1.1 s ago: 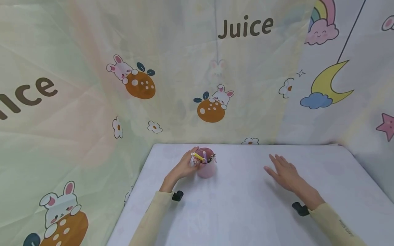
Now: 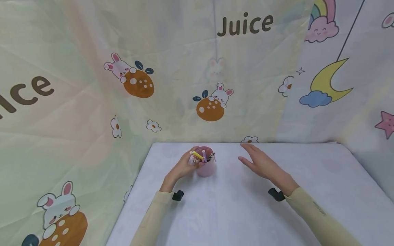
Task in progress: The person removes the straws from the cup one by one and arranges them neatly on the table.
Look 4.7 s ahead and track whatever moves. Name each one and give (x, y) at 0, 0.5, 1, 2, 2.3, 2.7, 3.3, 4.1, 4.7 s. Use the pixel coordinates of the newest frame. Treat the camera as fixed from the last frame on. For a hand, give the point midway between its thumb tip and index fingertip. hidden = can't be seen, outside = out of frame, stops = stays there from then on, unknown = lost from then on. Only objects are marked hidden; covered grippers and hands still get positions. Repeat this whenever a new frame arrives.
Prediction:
right hand: (242, 153) (233, 152) (222, 150) (207, 157) (206, 160) (206, 161) (206, 160) (204, 157) (205, 152)

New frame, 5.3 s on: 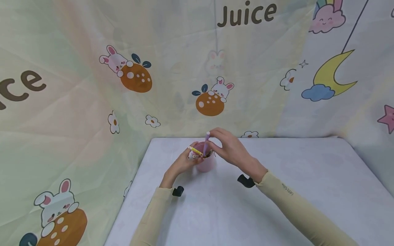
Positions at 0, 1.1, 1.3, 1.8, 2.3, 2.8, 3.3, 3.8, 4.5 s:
purple straw: (206, 146) (242, 133) (247, 140) (247, 150) (246, 156) (248, 159) stops
right hand: (208, 142) (239, 135) (242, 141) (239, 152) (237, 157) (239, 160) (239, 160) (238, 161) (237, 158)

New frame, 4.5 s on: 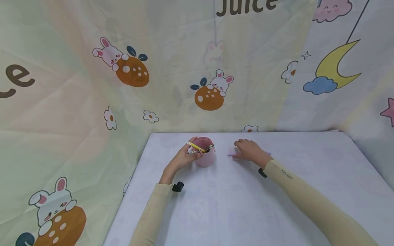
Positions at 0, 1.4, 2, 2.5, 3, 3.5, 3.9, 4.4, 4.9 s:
red and white striped straw: hidden hidden hidden hidden (200, 152) (200, 151) (200, 150) (199, 146) (200, 143)
right hand: (237, 153) (221, 145) (209, 151) (203, 154) (201, 154) (201, 153) (201, 151) (200, 148) (203, 143)

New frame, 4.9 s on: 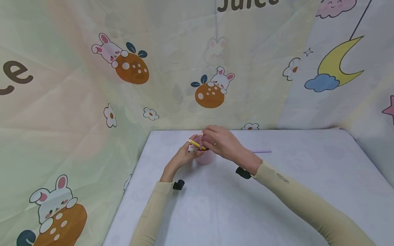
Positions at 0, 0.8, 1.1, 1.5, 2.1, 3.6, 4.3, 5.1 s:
red and white striped straw: (201, 141) (204, 137) (209, 133) (225, 128) (240, 136) (251, 161) stops
right hand: (203, 141) (207, 136) (213, 134) (227, 127) (238, 138) (240, 160) stops

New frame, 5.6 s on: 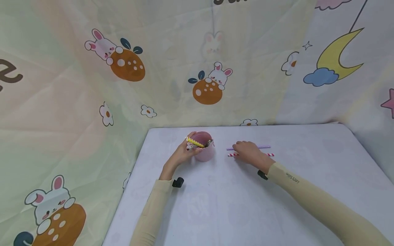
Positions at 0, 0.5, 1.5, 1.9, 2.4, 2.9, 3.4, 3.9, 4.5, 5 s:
right hand: (237, 155) (235, 153) (224, 139) (218, 137) (210, 138) (204, 143) (197, 148) stops

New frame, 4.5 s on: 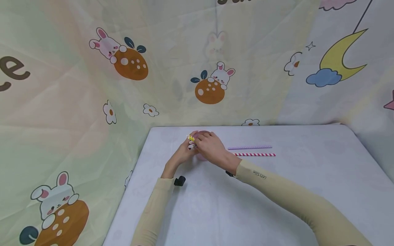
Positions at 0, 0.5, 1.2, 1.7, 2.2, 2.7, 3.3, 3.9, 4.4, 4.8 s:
black and white striped straw: (197, 146) (196, 145) (196, 145) (196, 143) (197, 139) (197, 136) (199, 133) (216, 130) (232, 130) (244, 139)
right hand: (198, 146) (197, 146) (195, 143) (195, 142) (196, 139) (196, 136) (201, 130) (220, 127) (237, 127) (242, 140)

